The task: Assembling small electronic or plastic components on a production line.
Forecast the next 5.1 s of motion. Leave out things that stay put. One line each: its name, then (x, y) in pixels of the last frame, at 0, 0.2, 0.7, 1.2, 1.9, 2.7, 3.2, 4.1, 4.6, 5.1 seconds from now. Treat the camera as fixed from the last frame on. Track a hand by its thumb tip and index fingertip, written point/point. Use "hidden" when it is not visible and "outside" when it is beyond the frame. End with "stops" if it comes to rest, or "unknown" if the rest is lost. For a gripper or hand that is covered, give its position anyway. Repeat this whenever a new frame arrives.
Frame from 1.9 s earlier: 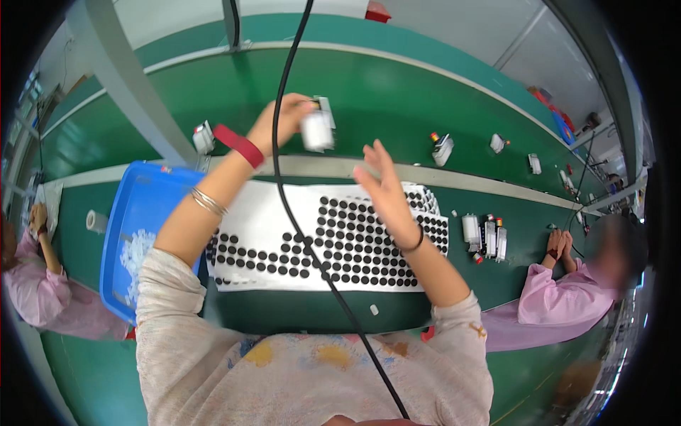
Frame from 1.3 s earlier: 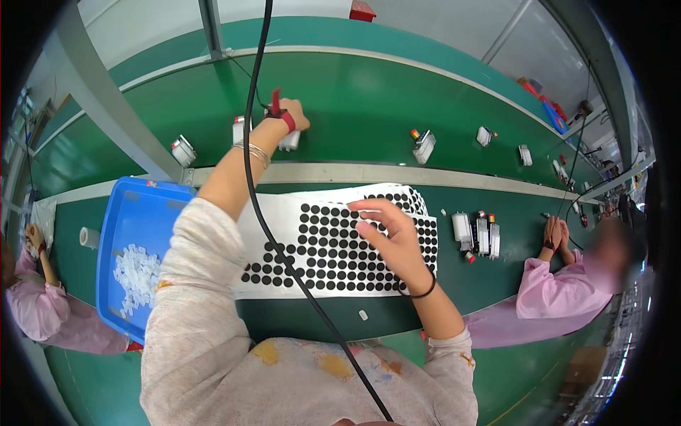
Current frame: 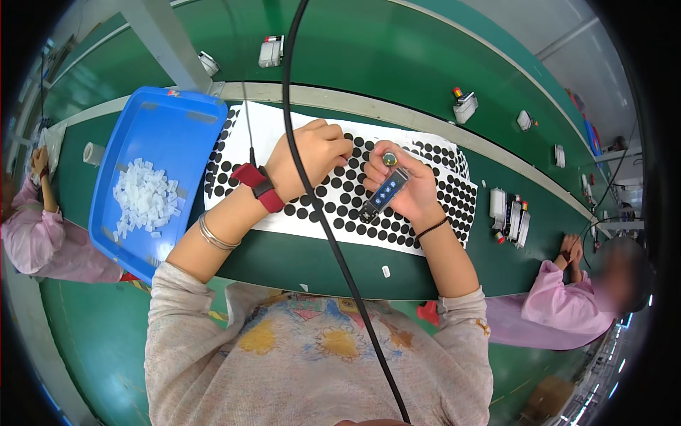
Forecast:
clear plastic device with red-tipped battery: (385, 192) (388, 189) (392, 188) (389, 185) (395, 187) (433, 162) (447, 161) (470, 145) (462, 144) (453, 148)
left hand: (342, 160)/(344, 153) (340, 160)/(339, 154) (351, 160)/(354, 154) (383, 156)/(385, 149) (390, 152)/(395, 138) (417, 154)/(416, 130) (419, 161)/(426, 117) (431, 164)/(431, 134) (429, 163)/(431, 140) (431, 161)/(421, 129)
right hand: (401, 149)/(377, 149) (399, 146)/(380, 151) (401, 149)/(382, 151) (401, 149)/(377, 146) (405, 152)/(379, 145) (428, 151)/(412, 122) (436, 160)/(430, 123) (418, 172)/(464, 126) (428, 170)/(454, 124) (435, 160)/(442, 127)

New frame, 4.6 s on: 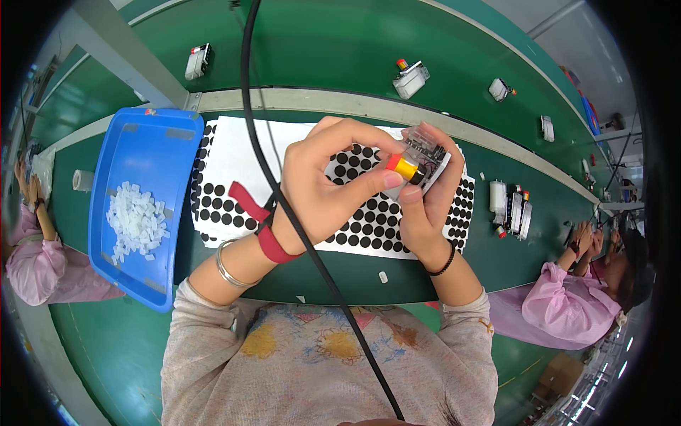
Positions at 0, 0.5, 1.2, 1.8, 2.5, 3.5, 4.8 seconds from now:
clear plastic device with red-tipped battery: (417, 163) (408, 165) (390, 173) (321, 57) (251, 56) stops
clear plastic device with red-tipped battery: (411, 80) (411, 80) (411, 80) (411, 80) (383, 106) (388, 240) (400, 202)
left hand: (393, 176)/(393, 149) (396, 171)/(382, 137) (391, 160)/(401, 127) (314, 37)/(316, 33) (381, 93)/(379, 71) (381, 183)/(404, 171) (331, 162)/(330, 152)
right hand: (394, 182)/(425, 124) (403, 169)/(412, 128) (422, 151)/(399, 130) (402, 51)/(422, 45) (399, 90)/(381, 72) (406, 216)/(389, 160) (426, 157)/(398, 153)

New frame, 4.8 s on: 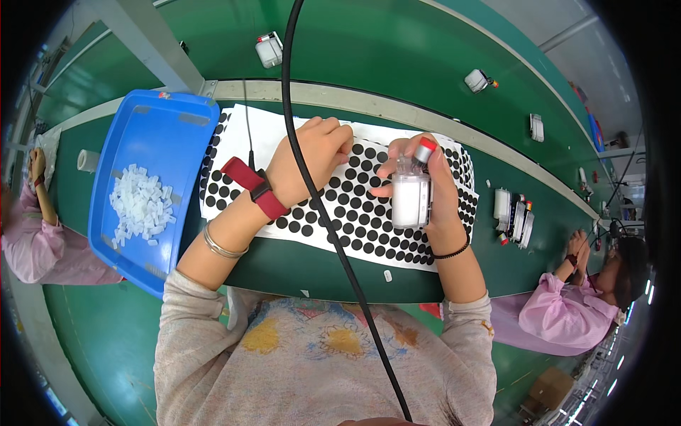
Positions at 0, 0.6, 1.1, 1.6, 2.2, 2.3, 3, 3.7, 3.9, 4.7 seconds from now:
clear plastic device with red-tipped battery: (411, 192) (408, 202) (408, 210) (416, 215) (424, 196) (426, 194) (439, 170) (435, 177) (433, 182) (442, 182)
left hand: (340, 157)/(341, 147) (360, 155)/(359, 149) (400, 165)/(408, 157) (401, 161)/(415, 146) (420, 195)/(425, 167) (420, 195)/(425, 168) (417, 176)/(415, 153) (416, 178)/(406, 159) (421, 172)/(406, 156) (408, 177)/(419, 155)
right hand: (434, 156)/(407, 151) (427, 141)/(406, 142) (435, 142)/(405, 147) (437, 152)/(425, 157) (410, 194)/(416, 142) (411, 192)/(420, 140) (414, 178)/(439, 131) (423, 187)/(435, 136) (427, 188)/(432, 140) (428, 193)/(454, 144)

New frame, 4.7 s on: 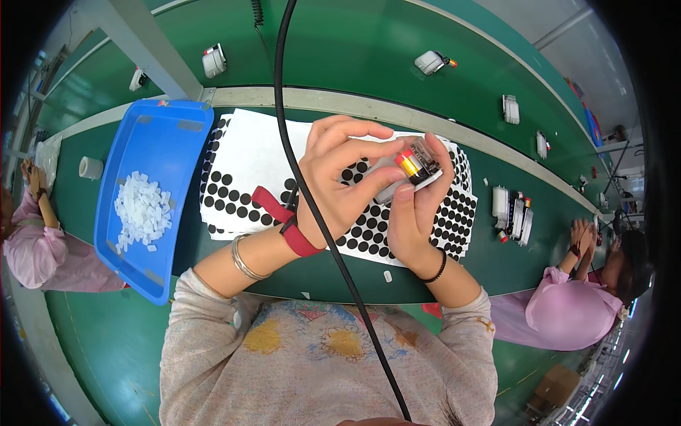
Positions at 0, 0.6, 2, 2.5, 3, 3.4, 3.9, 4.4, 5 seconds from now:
clear plastic device with red-tipped battery: (413, 168) (399, 169) (379, 180) (367, 162) (315, 44) (303, 41) (286, 49) stops
clear plastic device with red-tipped battery: (430, 63) (430, 63) (430, 63) (430, 63) (430, 63) (395, 34) (392, 180) (388, 198) (387, 195)
left hand: (386, 170)/(392, 147) (395, 168)/(396, 151) (391, 166)/(399, 144) (384, 153)/(391, 139) (319, 28)/(318, 36) (314, 48)/(307, 39) (341, 148)/(346, 144) (341, 152)/(342, 145) (381, 160)/(383, 150)
right hand: (403, 182)/(428, 134) (400, 176)/(425, 134) (423, 151)/(401, 126) (408, 142)/(391, 111) (419, 48)/(429, 39) (416, 55)/(420, 48) (417, 137)/(395, 137) (402, 149)/(381, 154) (401, 148)/(374, 151)

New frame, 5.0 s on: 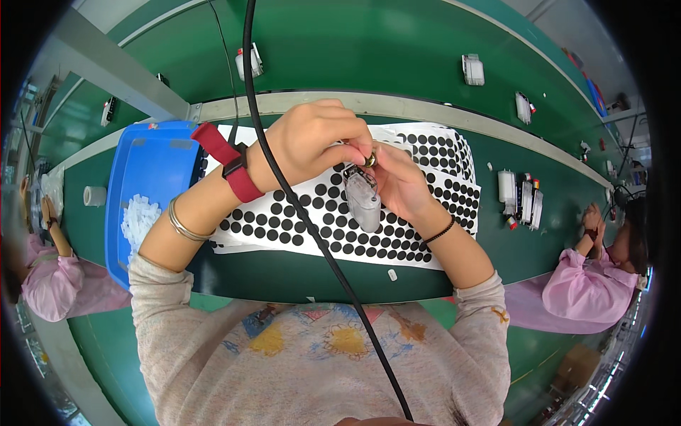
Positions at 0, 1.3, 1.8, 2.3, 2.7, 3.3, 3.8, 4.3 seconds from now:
clear plastic device with red-tipped battery: (362, 196) (349, 192) (351, 179) (367, 167) (376, 165) (374, 164) (375, 170) (378, 171)
left hand: (360, 158)/(360, 148) (360, 157)/(388, 146) (353, 148)/(369, 110) (361, 157)/(348, 120) (366, 155)/(356, 134) (360, 137)/(357, 126) (373, 156)/(366, 141) (369, 159)/(357, 144)
right hand: (383, 142)/(355, 149) (350, 179)/(341, 160) (358, 173)/(361, 135) (366, 171)/(385, 131) (375, 161)/(400, 122) (372, 163)/(399, 125) (374, 171)/(400, 129) (386, 170)/(408, 140)

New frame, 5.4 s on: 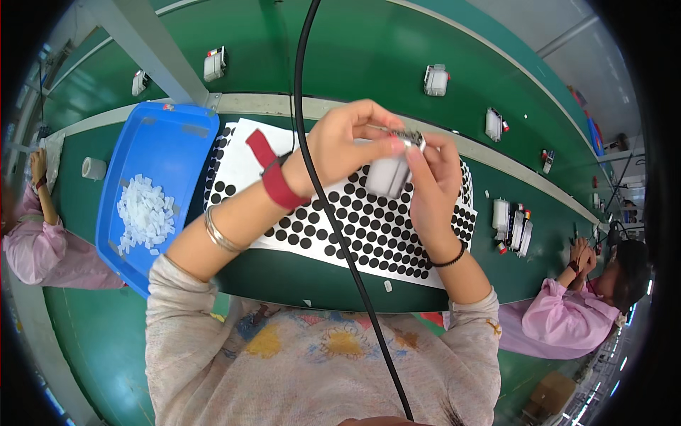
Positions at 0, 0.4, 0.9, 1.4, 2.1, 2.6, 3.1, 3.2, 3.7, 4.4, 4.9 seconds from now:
clear plastic device with red-tipped battery: (392, 166) (316, 63) stops
clear plastic device with red-tipped battery: (435, 80) (434, 78) (430, 115) (413, 225) (425, 220) (428, 220) (433, 221) (432, 222) (434, 218) (461, 214) (489, 201)
left hand: (398, 140)/(401, 124) (319, 47)/(312, 50) (379, 101)/(386, 67) (401, 189)/(413, 162) (367, 180)/(371, 177) (401, 184)/(404, 176) (416, 181)/(417, 174) (414, 183)/(418, 174) (427, 188)/(419, 166) (438, 202)/(448, 169) (469, 205)/(449, 174)
right hand: (410, 147)/(416, 133) (438, 67)/(460, 71) (445, 112)/(429, 79) (420, 183)/(393, 165) (431, 167)/(414, 167) (431, 170)/(416, 168) (434, 172)/(419, 169) (434, 174)/(420, 170) (452, 180)/(417, 163) (443, 214)/(456, 188) (457, 202)/(484, 184)

